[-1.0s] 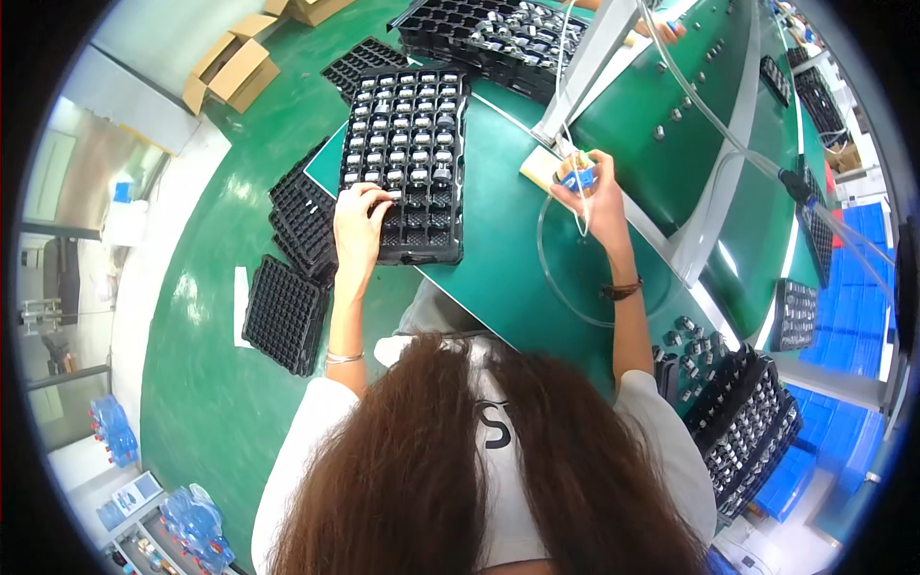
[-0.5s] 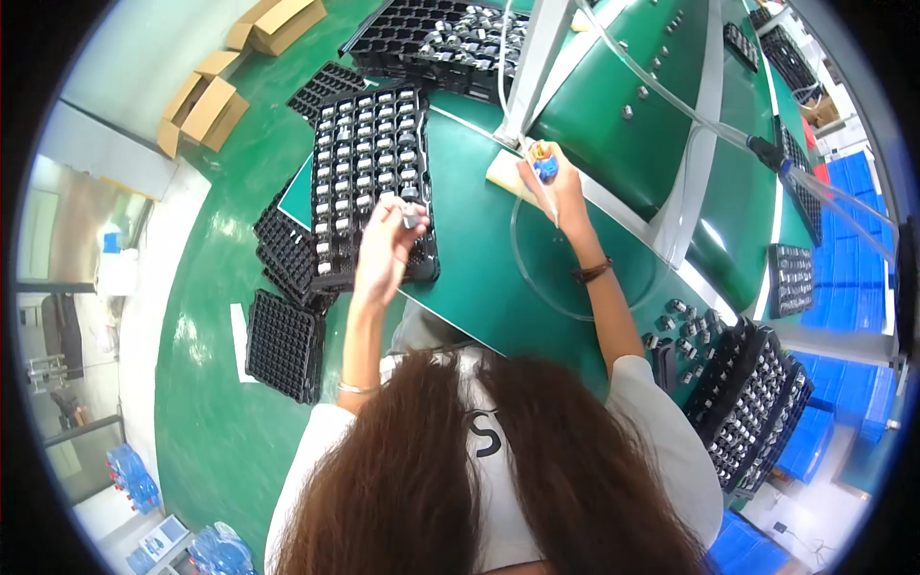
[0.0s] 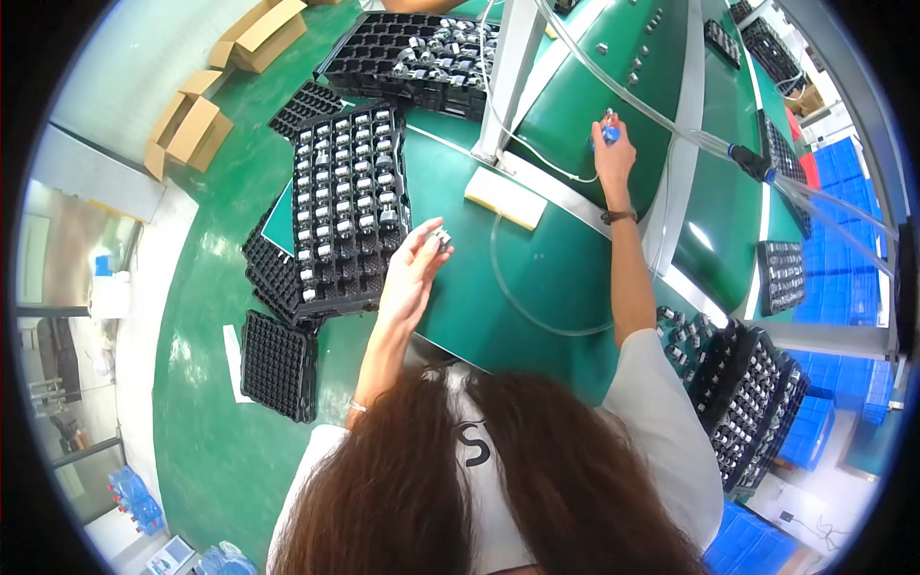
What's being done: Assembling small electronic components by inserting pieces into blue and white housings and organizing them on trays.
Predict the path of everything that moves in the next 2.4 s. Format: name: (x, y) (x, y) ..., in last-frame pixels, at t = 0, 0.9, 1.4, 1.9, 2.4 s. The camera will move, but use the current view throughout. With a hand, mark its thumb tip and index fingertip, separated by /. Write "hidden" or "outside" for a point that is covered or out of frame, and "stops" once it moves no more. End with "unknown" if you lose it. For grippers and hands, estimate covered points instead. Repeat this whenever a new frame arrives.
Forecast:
blue handheld tool with white cable: (609, 135) (512, 237) (527, 189) (529, 188) (620, 138)
small silver metal component: (609, 115) (593, 129) stops
small silver metal component: (441, 237) (485, 231) (523, 172) (522, 171) (609, 116)
small silver metal component: (309, 293) (309, 293) (309, 293) (303, 283) (372, 246)
left hand: (434, 238)/(442, 224) (480, 247)/(477, 226) (309, 298)/(305, 290) (294, 289)/(294, 286) (358, 245)/(373, 234)
right hand: (597, 123)/(609, 125) (502, 216)/(495, 211) (501, 195)/(523, 173) (504, 197)/(526, 172) (604, 125)/(616, 123)

